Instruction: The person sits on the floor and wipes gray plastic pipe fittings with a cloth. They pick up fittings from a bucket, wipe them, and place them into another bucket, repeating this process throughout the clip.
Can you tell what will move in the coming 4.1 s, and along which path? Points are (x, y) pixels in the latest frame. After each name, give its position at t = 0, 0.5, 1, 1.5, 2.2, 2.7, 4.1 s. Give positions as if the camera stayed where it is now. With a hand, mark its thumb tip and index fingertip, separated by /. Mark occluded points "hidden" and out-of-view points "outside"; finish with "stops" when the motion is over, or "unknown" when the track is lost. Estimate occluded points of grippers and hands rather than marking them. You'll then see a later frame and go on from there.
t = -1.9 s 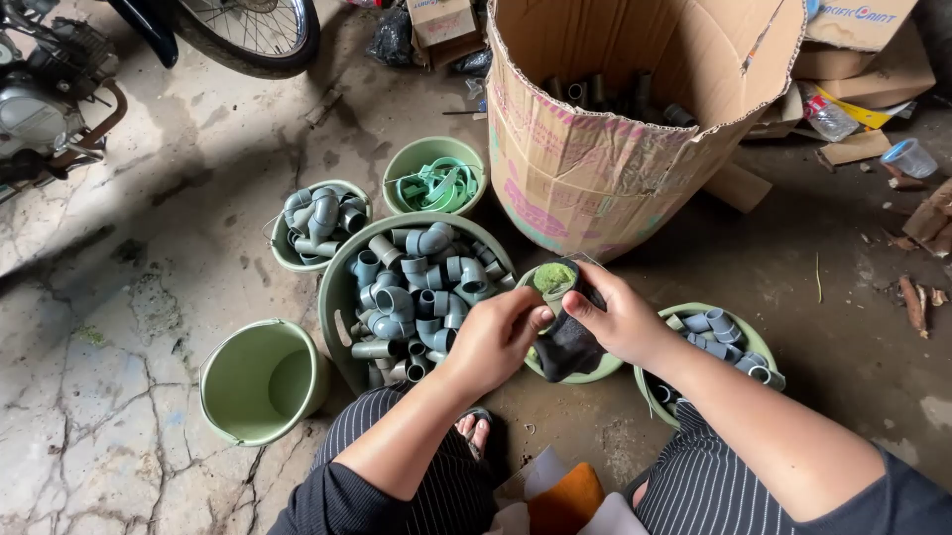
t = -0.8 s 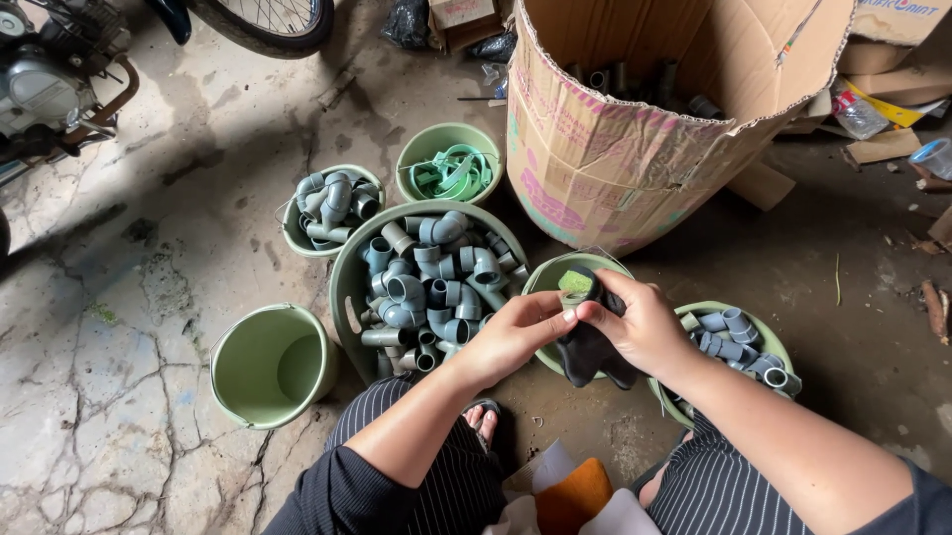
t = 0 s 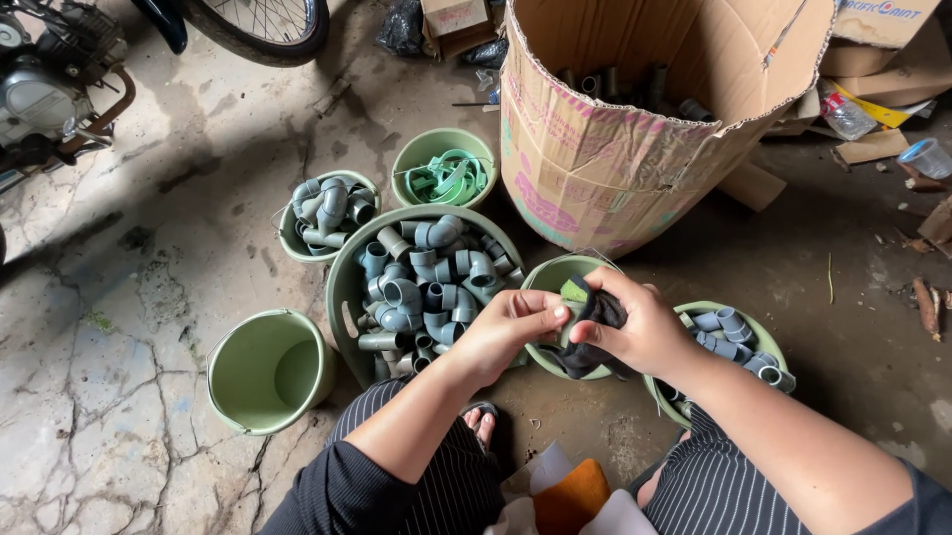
dark gray and green cloth: (591, 324) (602, 348) (601, 389) (619, 326) (548, 349) (566, 408) (710, 255)
olive-gray pipe fitting: (570, 318) (566, 324) (552, 372) (559, 324) (529, 312) (535, 316) (552, 321)
left hand: (576, 312)/(580, 314) (585, 349)/(590, 317) (578, 347)/(571, 388) (558, 295)/(590, 332) (537, 287)/(565, 269) (510, 283)/(536, 266) (558, 336)/(561, 316)
right hand: (568, 332)/(585, 302) (567, 344)/(568, 328) (562, 391)/(560, 373) (645, 317)/(640, 301) (545, 350)/(535, 300) (549, 357)/(560, 334) (684, 244)/(697, 218)

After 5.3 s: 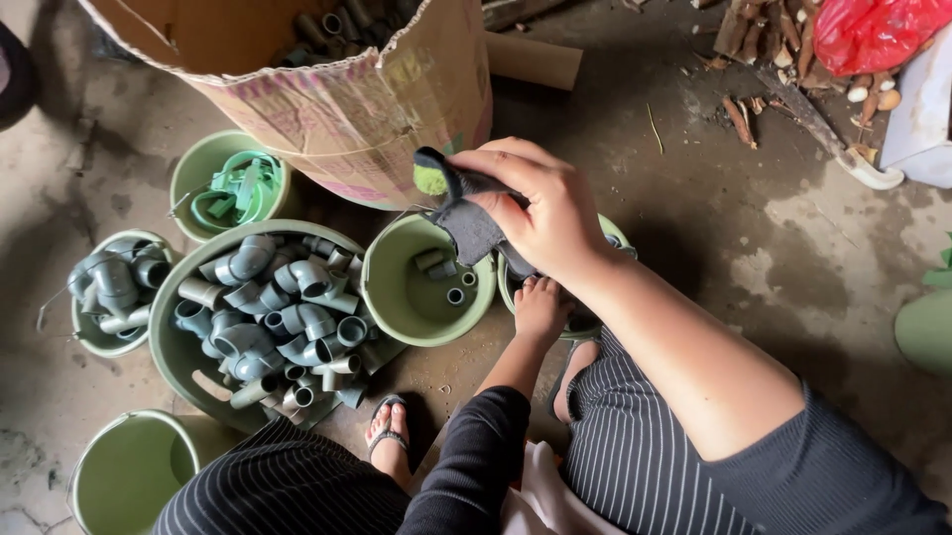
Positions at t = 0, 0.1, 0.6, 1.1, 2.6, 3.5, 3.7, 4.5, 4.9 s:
dark gray and green cloth: (467, 213) (465, 221) (444, 278) (358, 318) (343, 285) (354, 278) (379, 279) (311, 278) (365, 318)
olive-gray pipe fitting: hidden hidden (382, 281) (342, 306) (323, 315) (327, 308) (340, 300) (312, 304) (337, 302)
left hand: (572, 310)/(558, 287) (567, 302)/(547, 280) (368, 282)/(380, 252) (344, 315)/(354, 296) (332, 358)/(315, 311) (338, 343)/(308, 304) (330, 334)/(318, 299) (336, 325)/(314, 281) (340, 316)/(345, 286)
right hand: (463, 182)/(452, 162) (467, 177)/(449, 152) (482, 207)/(421, 181) (329, 311)/(344, 260) (316, 319)/(340, 270) (329, 268)/(352, 256) (372, 234)/(378, 243) (295, 259)/(294, 272) (331, 256)/(334, 281)

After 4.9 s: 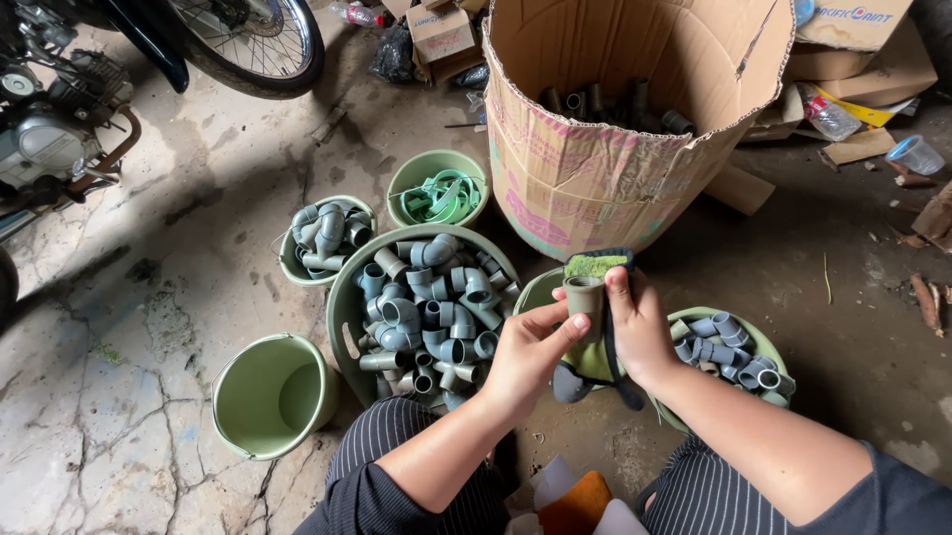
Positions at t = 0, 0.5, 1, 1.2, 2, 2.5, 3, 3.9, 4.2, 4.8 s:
dark gray and green cloth: (598, 327) (601, 297) (616, 277) (593, 289) (586, 355) (581, 371) (579, 341) (579, 353) (613, 362) (668, 294)
olive-gray pipe fitting: (585, 305) (583, 302) (590, 304) (573, 299) (558, 314) (567, 306) (553, 306) (549, 290) (559, 289) (571, 348)
left hand: (596, 315)/(596, 295) (586, 311)/(582, 292) (621, 329)/(603, 285) (599, 319)/(579, 272) (577, 347)/(557, 315) (566, 316)/(566, 283) (544, 299)/(555, 278) (555, 294)/(570, 303) (574, 301)/(580, 271) (572, 369)/(574, 346)
right hand: (601, 267)/(576, 288) (614, 271)/(597, 286) (652, 243)/(585, 259) (633, 276)/(553, 233) (581, 315)/(555, 255) (586, 286)/(551, 285) (578, 316)/(588, 320) (575, 326)/(573, 277) (577, 322)/(593, 335) (664, 269)/(679, 278)

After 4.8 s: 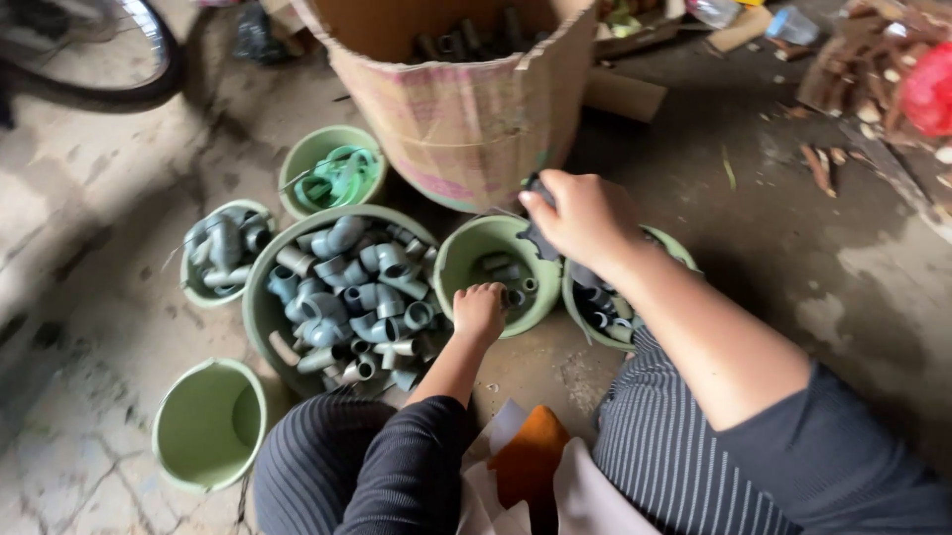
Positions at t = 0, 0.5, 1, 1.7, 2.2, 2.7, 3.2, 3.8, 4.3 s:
dark gray and green cloth: (538, 223) (579, 238) (544, 224) (461, 278) (444, 314) (459, 316) (454, 303) (480, 279) (455, 275)
blue-gray pipe elbow fitting: hidden hidden hidden (435, 272) (445, 282) (440, 271) (433, 256) (444, 228) (424, 239)
left hand: (504, 316)/(501, 293) (599, 341)/(589, 313) (598, 311)/(586, 284) (443, 276)/(430, 247) (442, 275)/(430, 255) (422, 270)/(413, 242) (400, 254)/(391, 228) (447, 276)/(407, 220) (439, 270)/(399, 218)
right hand: (527, 199)/(547, 204) (546, 198)/(553, 184) (527, 191)/(539, 175) (455, 299)/(436, 235) (441, 242)/(455, 273) (447, 243)/(448, 286) (437, 251)/(431, 271) (476, 205)/(481, 243) (442, 223)/(442, 241)

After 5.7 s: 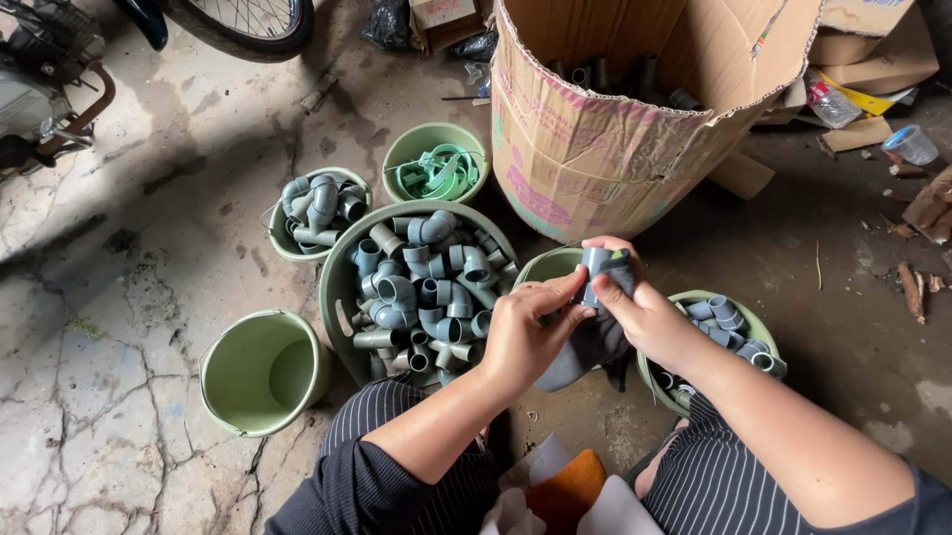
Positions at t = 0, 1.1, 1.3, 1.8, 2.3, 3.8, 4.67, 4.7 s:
dark gray and green cloth: (591, 336) (589, 329) (593, 327) (578, 337) (590, 322) (566, 352) (674, 401) (685, 394)
blue-gray pipe elbow fitting: (595, 276) (598, 267) (595, 274) (586, 263) (584, 267) (553, 305) (564, 280) (559, 297)
left hand: (594, 309)/(583, 268) (592, 289)/(585, 253) (592, 295)/(583, 257) (597, 283)/(596, 249) (594, 282)/(589, 244) (528, 266)/(565, 292) (565, 258)/(544, 262) (573, 274)/(542, 273)
right hand: (597, 280)/(586, 245) (605, 252)/(593, 226) (606, 251)/(601, 244) (583, 275)/(594, 226) (606, 239)/(589, 229) (594, 284)/(573, 276) (638, 356)/(642, 347) (638, 341)/(648, 337)

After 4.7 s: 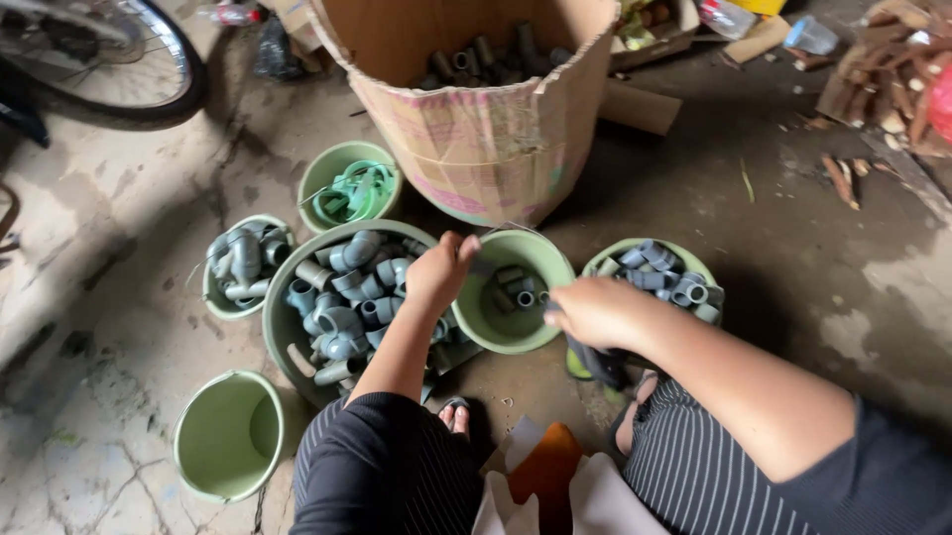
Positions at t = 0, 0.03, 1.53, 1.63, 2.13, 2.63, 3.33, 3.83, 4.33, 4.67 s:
dark gray and green cloth: (595, 360) (605, 350) (600, 237) (579, 238) (459, 328) (482, 300) (475, 288) (458, 310) (480, 281) (476, 298)
dark gray pipe fitting: hidden hidden (509, 268) (498, 254) (451, 283) (444, 263) (447, 264) (433, 254) (461, 270) (467, 285)
left hand: (471, 247)/(457, 255) (487, 259)/(462, 265) (507, 281)/(508, 256) (499, 270)/(495, 239) (467, 282)/(472, 293) (430, 277)/(412, 245) (449, 283)/(421, 256) (458, 257)/(457, 229) (435, 289)/(483, 270) (462, 265)/(486, 271)
right hand: (549, 326)/(557, 315) (547, 312)/(563, 303) (615, 181)/(607, 176) (584, 182)/(571, 177) (444, 271)/(427, 254) (451, 219)/(445, 242) (458, 212)/(450, 223) (446, 247)/(422, 224) (449, 253)/(464, 243) (443, 249)/(481, 262)

